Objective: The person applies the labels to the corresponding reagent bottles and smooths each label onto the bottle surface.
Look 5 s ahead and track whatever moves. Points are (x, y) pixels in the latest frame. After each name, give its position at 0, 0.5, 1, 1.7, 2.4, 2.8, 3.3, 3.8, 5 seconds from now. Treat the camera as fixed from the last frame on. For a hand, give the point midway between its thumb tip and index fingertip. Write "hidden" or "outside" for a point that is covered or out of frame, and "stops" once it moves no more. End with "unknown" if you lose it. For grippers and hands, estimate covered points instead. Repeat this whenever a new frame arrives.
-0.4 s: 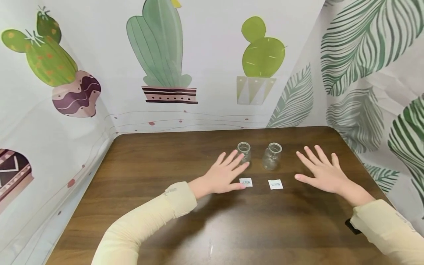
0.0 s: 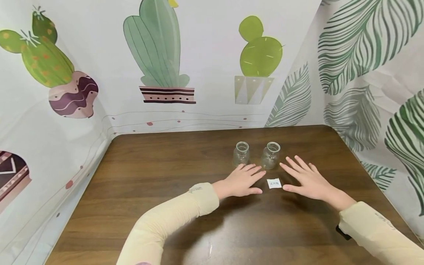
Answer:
white printed label: (274, 183) (274, 183) (274, 183) (273, 183) (275, 185) (275, 185) (274, 183) (274, 172) (274, 175)
white label backing paper: (274, 184) (274, 184) (274, 183) (273, 183) (275, 185) (275, 186) (274, 183) (274, 173) (274, 176)
left hand: (265, 182) (270, 182) (271, 184) (271, 184) (271, 184) (270, 183) (270, 181) (269, 172) (271, 172)
right hand: (283, 175) (280, 177) (279, 182) (279, 182) (280, 184) (281, 183) (281, 182) (281, 175) (278, 170)

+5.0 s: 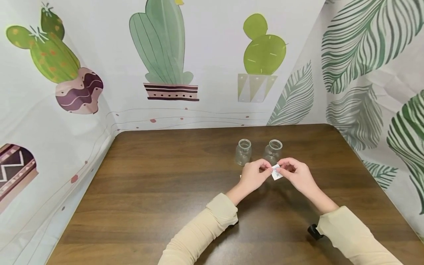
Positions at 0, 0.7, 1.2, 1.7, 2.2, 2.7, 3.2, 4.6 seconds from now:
white printed label: (276, 172) (278, 173) (277, 173) (278, 172) (278, 171) (280, 172) (284, 171) (289, 174)
white label backing paper: (276, 173) (278, 173) (277, 173) (277, 173) (277, 172) (277, 172) (278, 173) (275, 184)
left hand: (273, 169) (276, 171) (276, 171) (274, 173) (275, 173) (273, 173) (271, 172) (282, 163)
right hand: (280, 168) (280, 167) (281, 169) (282, 170) (284, 173) (286, 175) (291, 172) (294, 171)

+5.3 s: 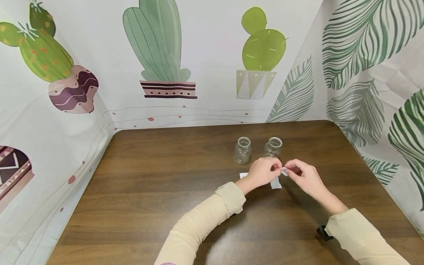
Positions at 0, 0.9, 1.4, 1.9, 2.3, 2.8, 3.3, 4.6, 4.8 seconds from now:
white printed label: (284, 172) (276, 161) (275, 159) stops
left hand: (282, 170) (273, 162) (271, 159) (270, 158) (270, 159) (270, 159) (268, 153) stops
right hand: (288, 169) (282, 160) (281, 159) (281, 158) (281, 159) (282, 161) (284, 153) (279, 151) (279, 152)

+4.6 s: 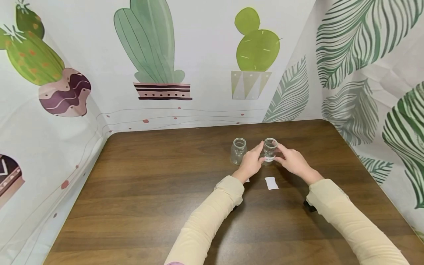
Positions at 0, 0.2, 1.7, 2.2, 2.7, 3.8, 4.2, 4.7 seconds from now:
white printed label: (247, 180) (247, 180) (247, 180) (240, 178) (239, 178) (241, 177) (242, 177) (242, 171)
white label backing paper: (247, 180) (247, 180) (247, 180) (240, 178) (239, 178) (241, 178) (242, 178) (242, 171)
left hand: (266, 150) (266, 151) (239, 175) (238, 178) (238, 179) (239, 179) (239, 177) (240, 171)
right hand: (275, 151) (275, 152) (253, 167) (246, 175) (246, 179) (247, 179) (247, 178) (250, 171)

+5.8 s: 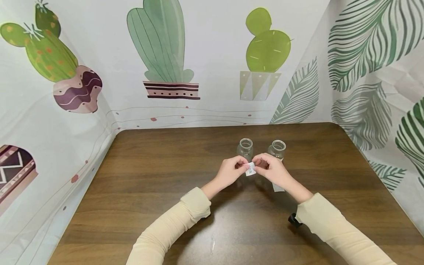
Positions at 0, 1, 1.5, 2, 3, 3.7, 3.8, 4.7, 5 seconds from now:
right hand: (255, 166) (255, 164) (256, 166) (257, 171) (256, 168) (255, 168) (256, 169) (259, 172) (258, 174)

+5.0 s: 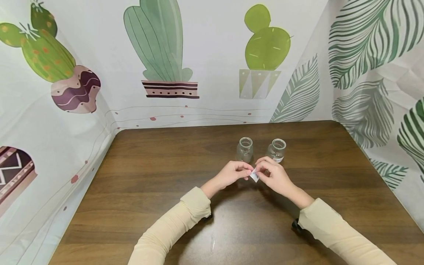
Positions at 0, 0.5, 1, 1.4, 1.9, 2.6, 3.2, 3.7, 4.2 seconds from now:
white printed label: (254, 175) (254, 174) (253, 172) (259, 170) (260, 170) (258, 172) (252, 164) (248, 161) (246, 160)
white label backing paper: (254, 177) (253, 175) (250, 171) (245, 168) (242, 172) (242, 176) stops
left hand: (253, 173) (252, 173) (246, 170) (239, 169) (236, 172) (254, 169) (249, 165) (245, 164) (243, 160)
right hand: (258, 173) (258, 175) (259, 174) (265, 170) (264, 169) (261, 170) (259, 164) (253, 161) (251, 159)

